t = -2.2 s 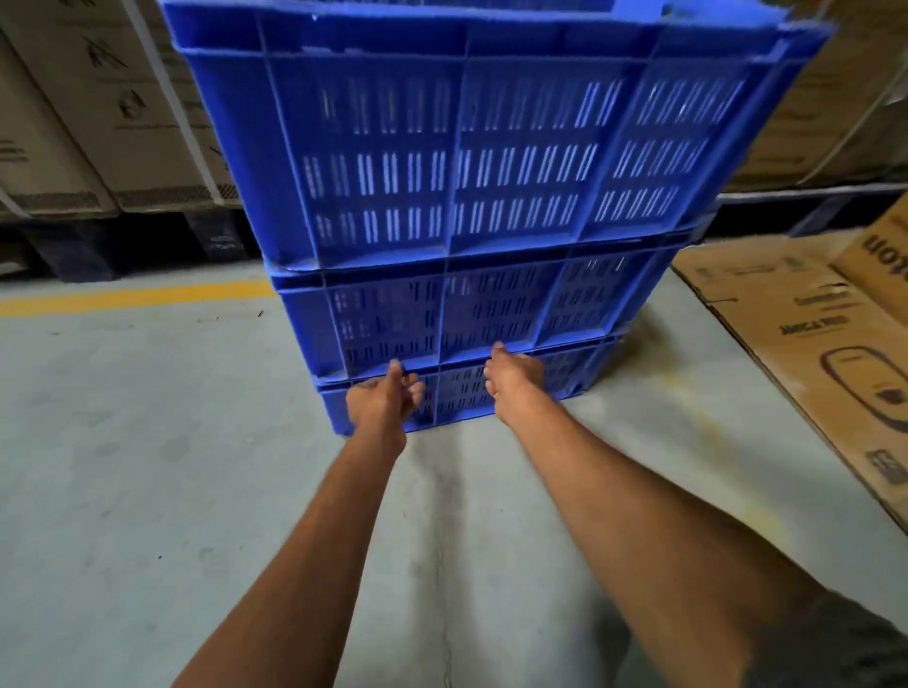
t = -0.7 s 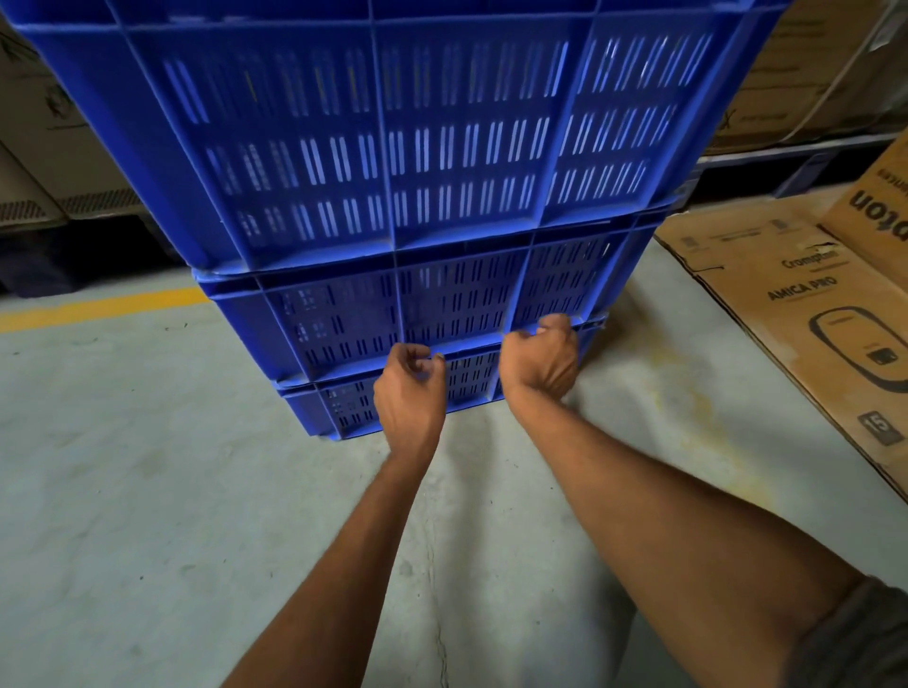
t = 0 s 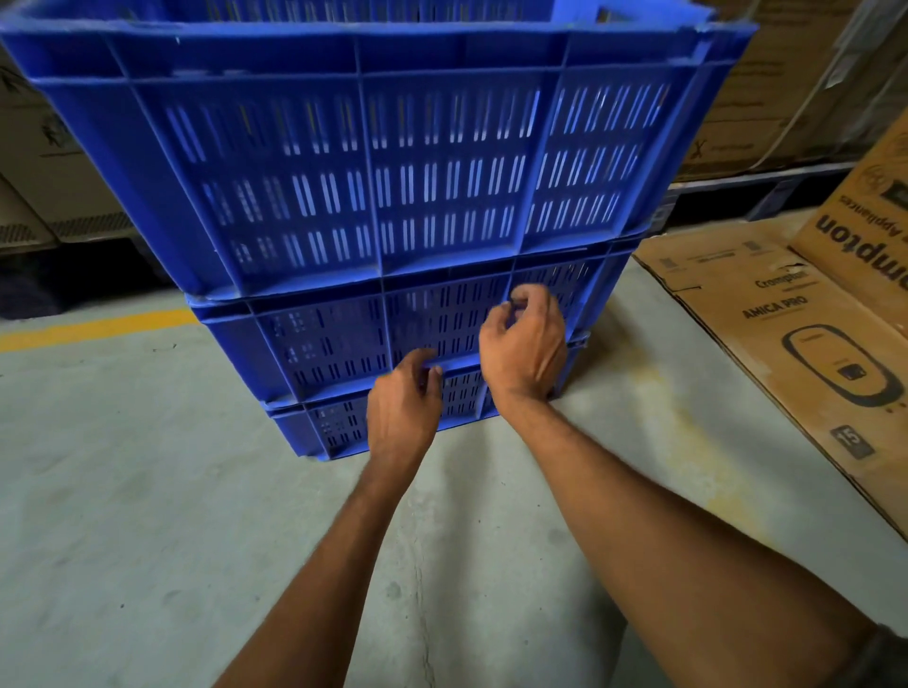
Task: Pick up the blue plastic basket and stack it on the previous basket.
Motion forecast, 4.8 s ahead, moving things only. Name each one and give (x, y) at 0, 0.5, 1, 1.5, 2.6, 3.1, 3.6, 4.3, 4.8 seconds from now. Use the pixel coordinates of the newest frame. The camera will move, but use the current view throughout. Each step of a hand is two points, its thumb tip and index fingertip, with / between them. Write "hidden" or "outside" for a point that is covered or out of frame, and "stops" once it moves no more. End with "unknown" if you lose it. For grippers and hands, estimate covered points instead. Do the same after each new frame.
left hand: (435, 366)/(430, 352) (421, 280)/(430, 260) (410, 281)/(426, 269) (551, 269)/(573, 239) (677, 75)/(599, 56) unknown
right hand: (508, 304)/(511, 300) (544, 261)/(545, 247) (567, 240)/(569, 240) (623, 222)/(627, 237) outside/(871, 240) unknown

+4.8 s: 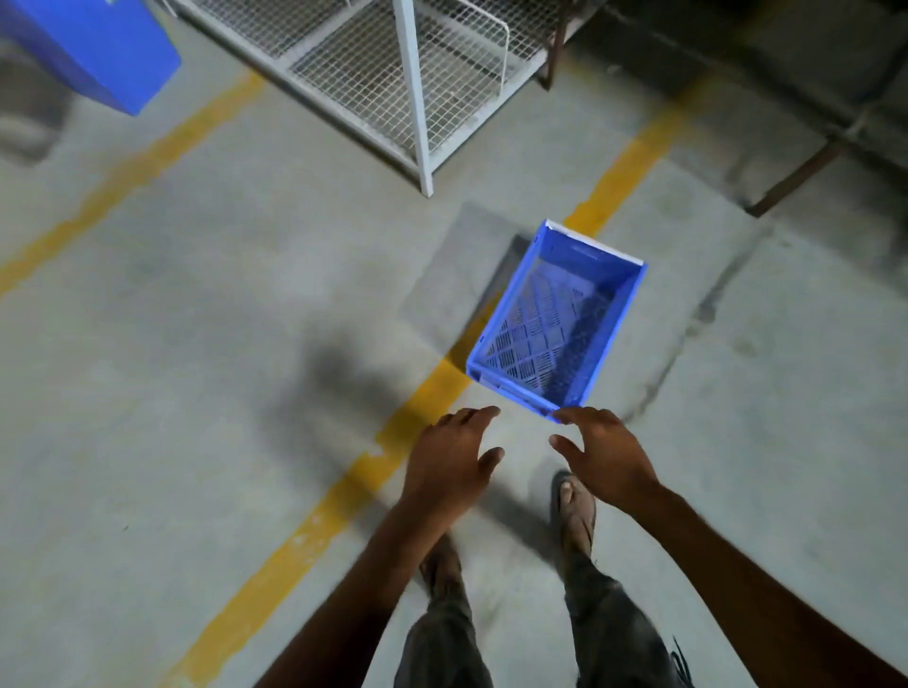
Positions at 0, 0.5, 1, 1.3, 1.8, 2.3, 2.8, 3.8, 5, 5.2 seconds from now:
blue plastic basket with a white-edged rim: (556, 321) (556, 321) (546, 352) (536, 409) (243, 680) outside hidden hidden hidden hidden
left hand: (503, 446)/(497, 402) (519, 402)/(508, 372) (534, 375)/(528, 340) (519, 356)/(499, 340) outside unknown
right hand: (553, 439)/(557, 415) (537, 402)/(536, 388) (594, 369)/(575, 351) (587, 328)/(580, 321) (353, 640)/(329, 661) unknown

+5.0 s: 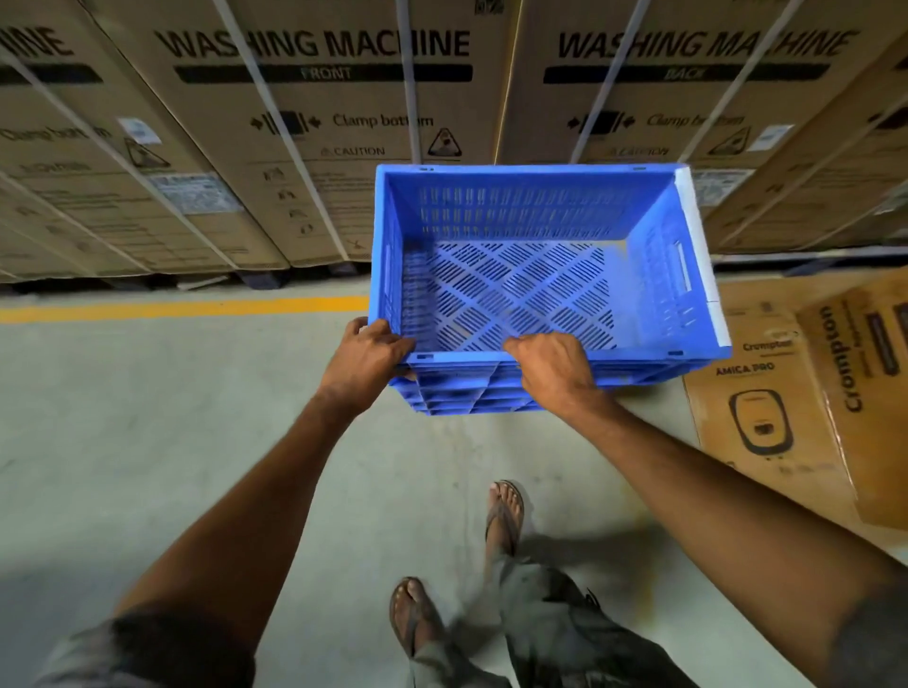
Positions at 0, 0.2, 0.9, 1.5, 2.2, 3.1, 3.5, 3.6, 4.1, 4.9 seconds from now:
blue plastic basket with a white-edged rim: (539, 277) (544, 272) (531, 285) (509, 283) (514, 318) (499, 343) (485, 348) stops
left hand: (412, 374)/(398, 358) (422, 374)/(409, 360) (383, 401)/(389, 373) (379, 381)/(382, 365) (391, 361)/(392, 364) (394, 353)/(391, 359) (379, 373)/(381, 373) (382, 388)/(385, 388) (402, 400)/(407, 393) (400, 404)/(404, 404)
right hand: (539, 369)/(524, 363) (548, 364)/(528, 350) (368, 373)/(401, 346) (381, 354)/(399, 342) (374, 388)/(393, 394) (394, 381)/(403, 378) (385, 405)/(402, 410) (392, 408)/(402, 411) (401, 393)/(397, 403) (416, 413)/(411, 413)

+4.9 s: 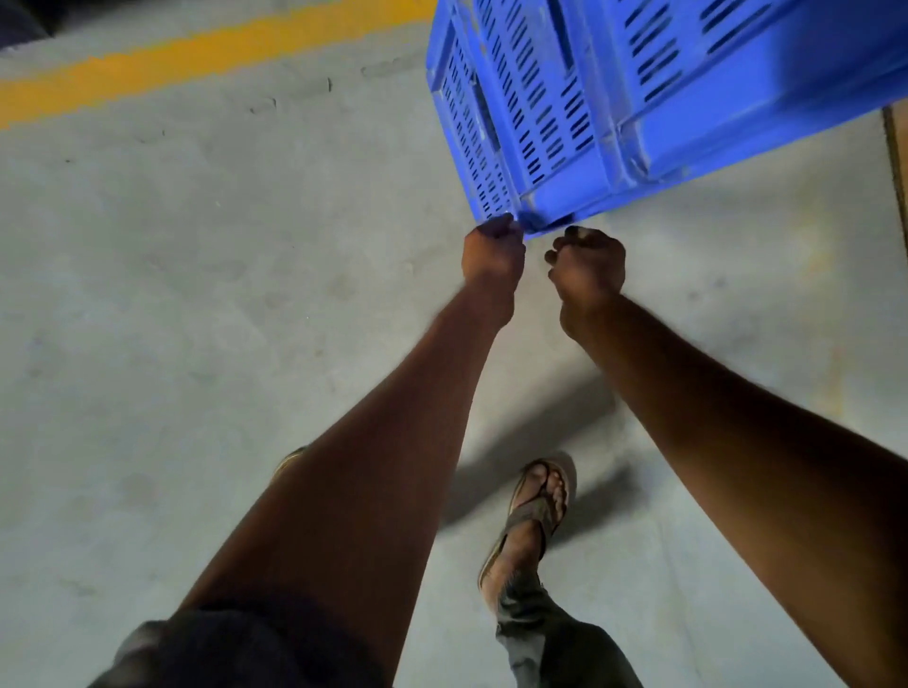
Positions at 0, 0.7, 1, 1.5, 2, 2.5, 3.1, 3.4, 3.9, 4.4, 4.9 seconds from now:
left hand: (514, 231)/(526, 230) (525, 229)/(520, 219) (525, 219)/(526, 224) (544, 211)/(533, 188) unknown
right hand: (562, 239)/(550, 244) (550, 214)/(552, 224) (555, 218)/(557, 228) (606, 246)/(595, 227) outside unknown

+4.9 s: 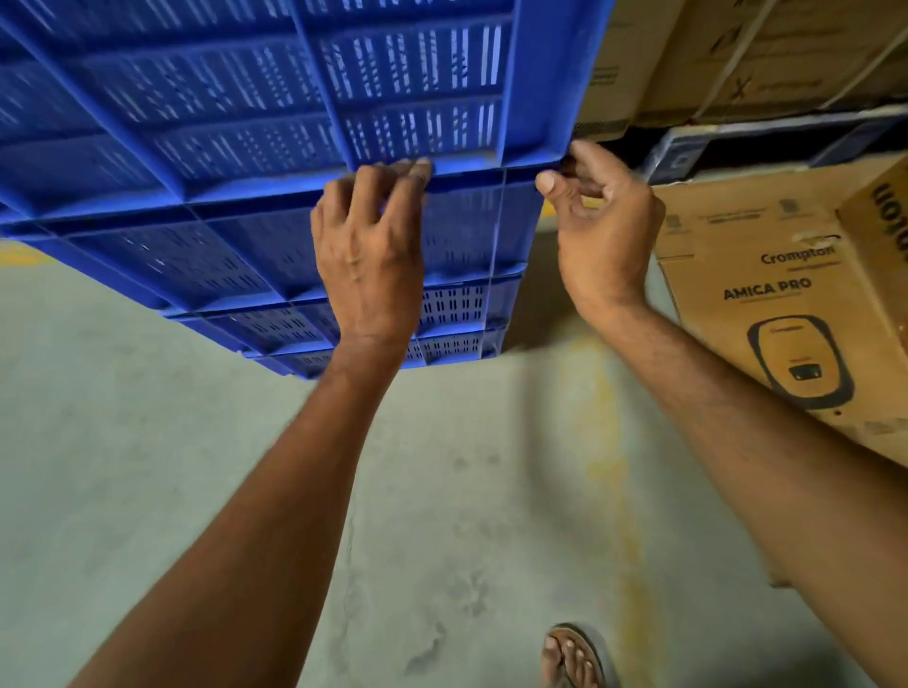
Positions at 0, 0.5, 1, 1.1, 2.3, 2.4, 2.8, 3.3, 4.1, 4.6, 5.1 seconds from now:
left hand: (408, 192)/(410, 159) (442, 286)/(450, 271) (435, 283)/(444, 269) (437, 283)/(444, 269) (427, 352)/(441, 328) (431, 352)/(443, 329) (370, 359)/(370, 352) (355, 360)/(364, 335) (264, 301)/(265, 296) (257, 303)/(252, 301) (195, 205)/(186, 182)
right hand: (547, 170)/(563, 144) (521, 273)/(521, 254) (508, 278)/(520, 254) (503, 280)/(516, 255) (500, 328)/(507, 323) (501, 327)/(507, 319) (467, 339)/(473, 341) (459, 340)/(446, 343) (429, 276)/(426, 272) (405, 288)/(402, 272) (405, 167)/(398, 152)

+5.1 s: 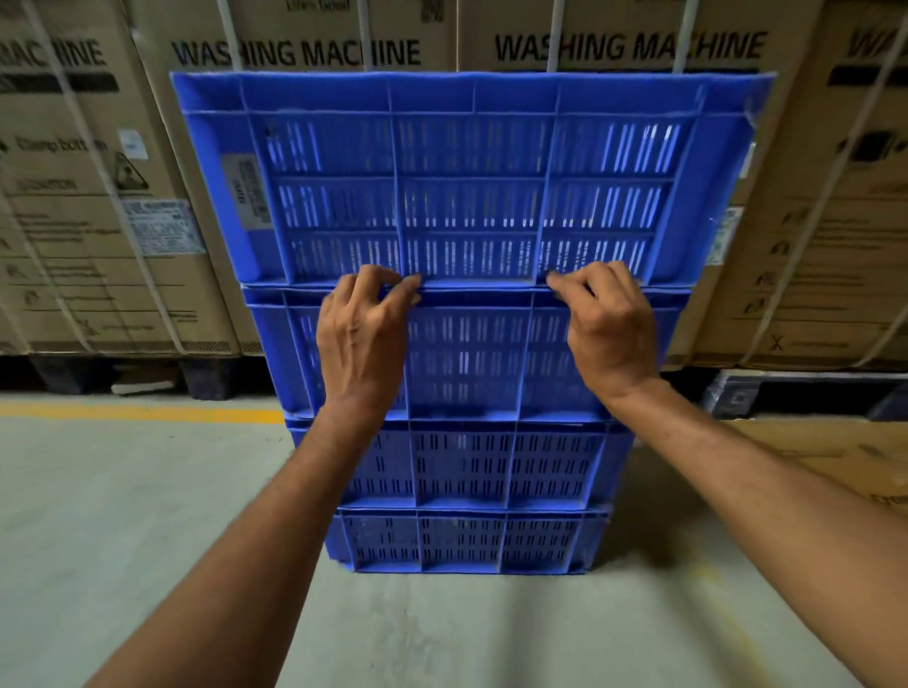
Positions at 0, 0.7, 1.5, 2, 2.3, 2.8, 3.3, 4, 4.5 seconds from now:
blue plastic basket with a white-edged rim: (471, 182) (471, 182) (475, 175) (471, 164) (469, 147) (487, 126) (485, 155) (459, 108) (469, 112)
left hand: (402, 295)/(402, 280) (421, 289)/(399, 285) (393, 68)/(364, 117) (415, 89)/(366, 113) (411, 83)/(362, 116) (311, 83)/(308, 74) (266, 125)/(285, 123) (260, 114)/(284, 111) (263, 62)/(273, 92)
right hand: (576, 281)/(567, 276) (581, 293)/(564, 288) (485, 83)/(532, 110) (554, 153)/(556, 143) (543, 137)/(547, 122) (388, 154)/(405, 161) (375, 273)/(372, 224) (379, 110)/(414, 154) (367, 77)/(418, 127)

